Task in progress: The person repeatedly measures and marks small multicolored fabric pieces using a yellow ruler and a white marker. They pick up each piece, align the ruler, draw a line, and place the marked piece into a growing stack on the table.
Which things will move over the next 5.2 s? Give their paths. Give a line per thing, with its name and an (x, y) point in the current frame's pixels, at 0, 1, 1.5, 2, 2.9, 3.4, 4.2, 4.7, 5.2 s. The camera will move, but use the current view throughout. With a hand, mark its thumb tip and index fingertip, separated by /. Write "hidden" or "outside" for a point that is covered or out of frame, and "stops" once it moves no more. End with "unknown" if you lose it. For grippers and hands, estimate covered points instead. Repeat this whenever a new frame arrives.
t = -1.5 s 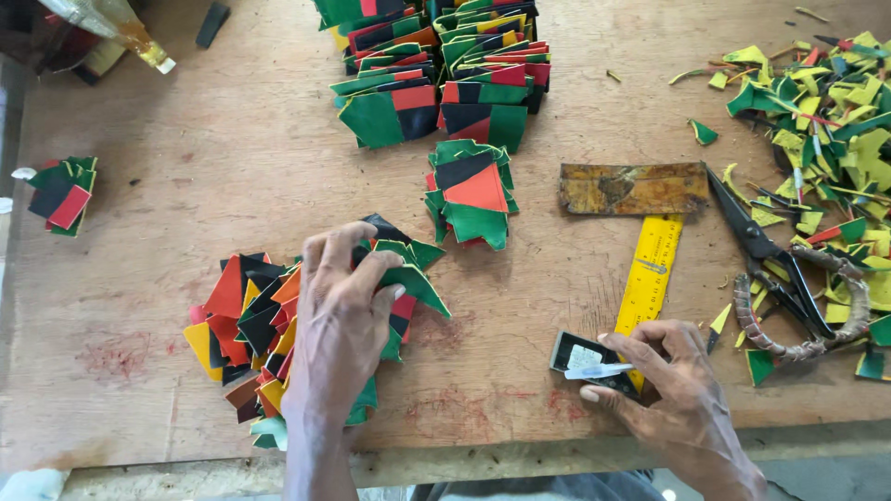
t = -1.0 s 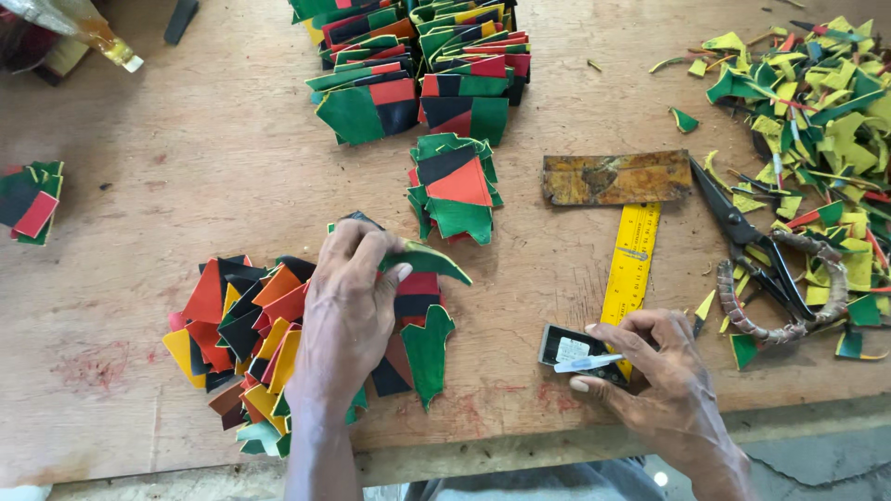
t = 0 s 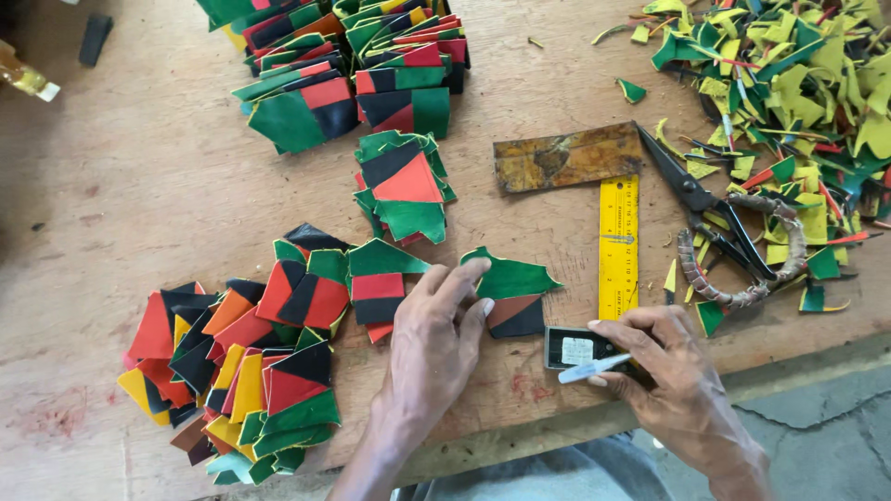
yellow try-square ruler with black handle: (618, 271) (651, 293) (651, 293) (651, 293) (651, 293) (579, 300) (575, 280) stops
white marker pen: (593, 367) (628, 132) (586, 233) (585, 233) (591, 353) (535, 449) (523, 432) stops
worn brown rectangular template: (568, 157) (589, 154) (585, 249) (580, 250) (579, 162) stops
green, brown and black patchwork piece: (511, 292) (544, 288) (545, 246) (541, 244) (540, 264) (532, 265) (525, 249) stops
left hand: (484, 307)/(481, 266) (527, 331)/(545, 258) (538, 303)/(540, 219) (535, 302)/(539, 229) (523, 314)/(524, 255) (519, 305)/(521, 233) (506, 305)/(540, 252) stops
right hand: (598, 380)/(597, 323) (623, 197)/(655, 106) (596, 281)/(590, 211) (594, 280)/(588, 209) (606, 392)/(599, 304) (567, 435)/(548, 383) (545, 427)/(531, 368) stops

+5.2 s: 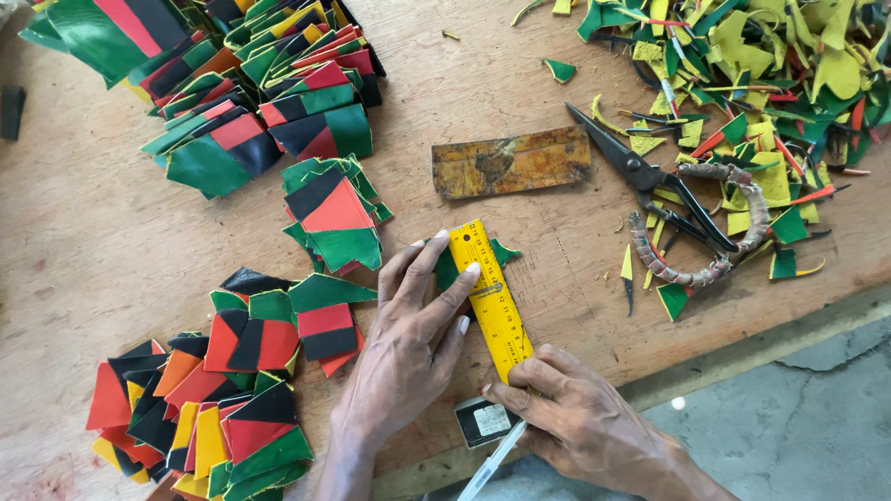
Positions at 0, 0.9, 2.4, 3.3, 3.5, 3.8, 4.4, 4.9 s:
yellow try-square ruler with black handle: (496, 309) (491, 310) (459, 337) (553, 307) (559, 303) (559, 308) (525, 328) (479, 338)
white marker pen: (494, 461) (493, 461) (582, 272) (545, 392) (563, 397) (564, 406) (533, 452) (483, 470)
green, brown and black patchwork piece: (458, 273) (456, 273) (448, 277) (475, 290) (485, 299) (482, 300) (480, 297) (505, 304)
left hand: (458, 327)/(476, 271) (493, 341)/(473, 274) (486, 339)/(476, 274) (484, 339)/(436, 246) (439, 332)/(455, 244) (457, 321)/(461, 276) (452, 322)/(454, 281) (437, 333)/(464, 276)
right hand: (523, 444)/(488, 391) (520, 446)/(489, 391) (511, 267)/(513, 255) (569, 426)/(558, 360) (580, 422)/(562, 357) (583, 419)/(558, 360) (556, 449)/(535, 395) (517, 452)/(487, 404)

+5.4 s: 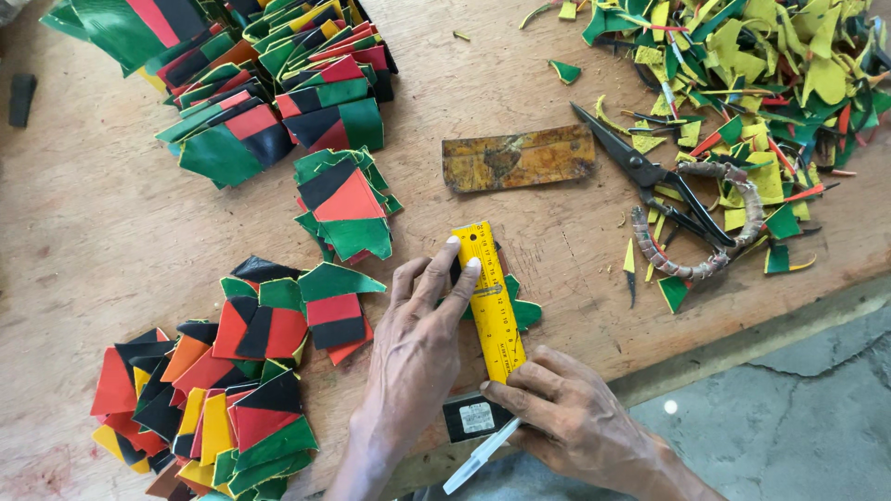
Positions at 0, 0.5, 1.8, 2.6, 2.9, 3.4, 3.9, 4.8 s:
yellow try-square ruler with black handle: (493, 312) (494, 311) (497, 320) (496, 323) (494, 322) (492, 323) (493, 325) (589, 289)
white marker pen: (482, 454) (484, 454) (641, 349) (576, 266) (595, 316) (619, 368) (578, 271) (550, 391)
green, brown and black patchwork piece: (510, 294) (509, 293) (511, 294) (512, 296) (513, 296) (511, 294) (512, 296) (495, 304)
left hand: (435, 326)/(473, 264) (438, 324)/(473, 264) (496, 339)/(469, 263) (494, 339)/(472, 268) (491, 338)/(472, 269) (493, 340)/(471, 268) (490, 343)/(471, 271) (463, 308)/(448, 282)
right hand: (518, 438)/(488, 389) (520, 437)/(490, 389) (565, 353)/(547, 330) (516, 264)/(515, 252) (526, 300)/(526, 291) (547, 350)/(544, 339) (518, 266)/(517, 260) (549, 423)/(545, 345)

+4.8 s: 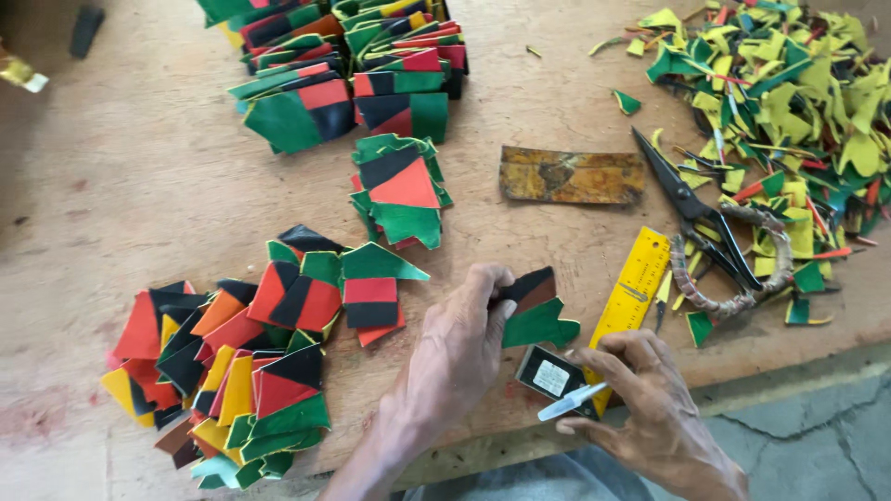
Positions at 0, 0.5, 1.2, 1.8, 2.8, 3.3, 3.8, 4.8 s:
yellow try-square ruler with black handle: (625, 309) (617, 321) (571, 314) (566, 303) (581, 297) (609, 302) (601, 290) (625, 311)
white marker pen: (572, 401) (572, 397) (566, 444) (565, 426) (586, 417) (607, 473) (567, 456) (579, 216)
worn brown rectangular template: (572, 177) (572, 177) (572, 177) (572, 177) (572, 177) (572, 177) (572, 177) (551, 217)
green, brown and black patchwork piece: (533, 308) (401, 193) stops
pointed green, red and black patchwork piece: (373, 285) (373, 285) (399, 310) (414, 318) (494, 295) (515, 280) (517, 279) (526, 255)
left hand: (513, 304)/(505, 276) (351, 252)/(343, 225) (375, 310)/(367, 297) (416, 311)/(399, 285) (491, 315)/(479, 248) (512, 328)/(502, 265) (500, 326)/(507, 269) (519, 305)/(521, 235)
right hand: (565, 432)/(575, 355) (563, 424)/(569, 353) (549, 426)/(544, 367) (546, 414)/(546, 359) (582, 414)/(569, 352) (565, 439)/(572, 380) (551, 420)/(548, 363) (587, 253)/(584, 200)

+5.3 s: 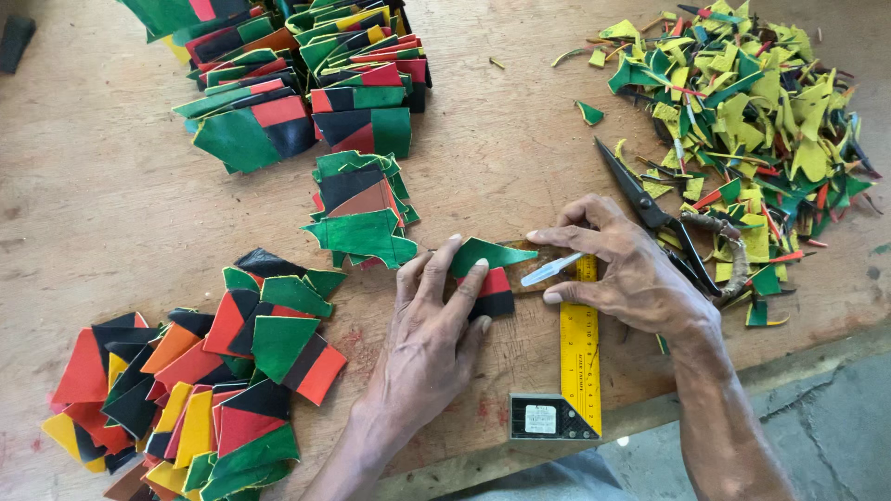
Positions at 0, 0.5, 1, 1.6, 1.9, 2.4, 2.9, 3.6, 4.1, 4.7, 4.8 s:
yellow try-square ruler with black handle: (579, 345) (579, 345) (579, 345) (579, 345) (614, 319) (522, 306) (528, 301) stops
white marker pen: (551, 269) (554, 273) (553, 263) (539, 414) (591, 477) (482, 451) (489, 456) stops
worn brown rectangular template: (518, 267) (520, 269) (518, 259) (532, 195) stops
pointed green, red and black patchwork piece: (487, 276) (486, 268) (493, 272) (493, 278) (497, 281) (522, 265) stops
left hand: (482, 324)/(481, 266) (476, 316)/(488, 261) (484, 326)/(495, 272) (483, 328)/(484, 276) (476, 330)/(487, 284) (474, 325)/(484, 271) stops
right hand: (549, 308)/(530, 236) (550, 309)/(531, 239) (554, 296)/(543, 229) (564, 447)/(555, 374) (575, 453)/(575, 399) (508, 434)/(488, 384) (520, 433)/(491, 384) (515, 438)/(491, 384) stops

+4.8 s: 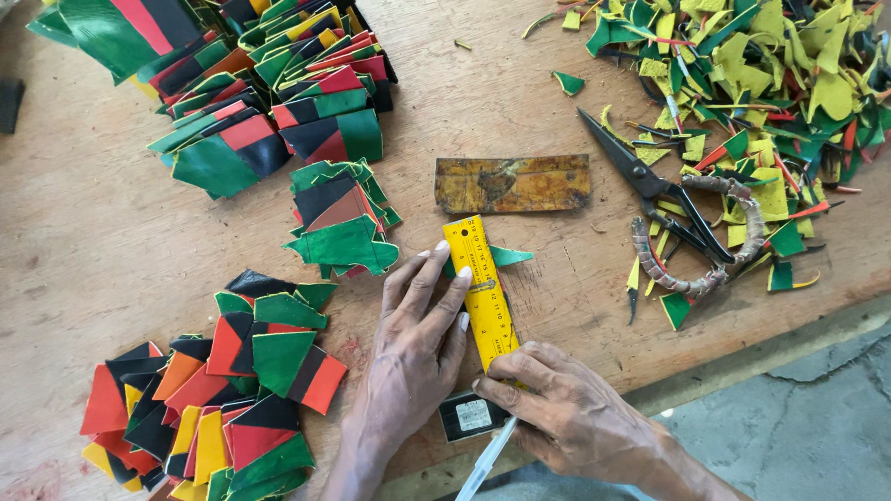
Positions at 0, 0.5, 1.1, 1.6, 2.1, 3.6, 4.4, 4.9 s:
yellow try-square ruler with black handle: (486, 306) (485, 317) (471, 321) (469, 322) (473, 314) (576, 300) (498, 326) (503, 320)
white marker pen: (487, 458) (719, 351) (577, 252) (594, 302) (471, 443) (548, 450) (508, 476) (501, 474)
pointed green, red and black patchwork piece: (503, 262) (499, 260) (493, 260) (496, 261) (498, 262) (473, 280) (509, 279) (512, 284)
left hand: (462, 319)/(466, 272) (484, 333)/(467, 272) (484, 337)/(477, 271) (483, 337)/(476, 271) (466, 326)/(468, 262) (480, 342)/(475, 299) (446, 322)/(475, 273) (438, 332)/(487, 270)
right hand: (513, 439)/(482, 387) (603, 327)/(572, 312) (505, 258)/(511, 242) (516, 304)/(520, 287) (511, 452)/(483, 388) (547, 417)/(548, 362) (503, 455)/(491, 397) (491, 455)/(486, 393)

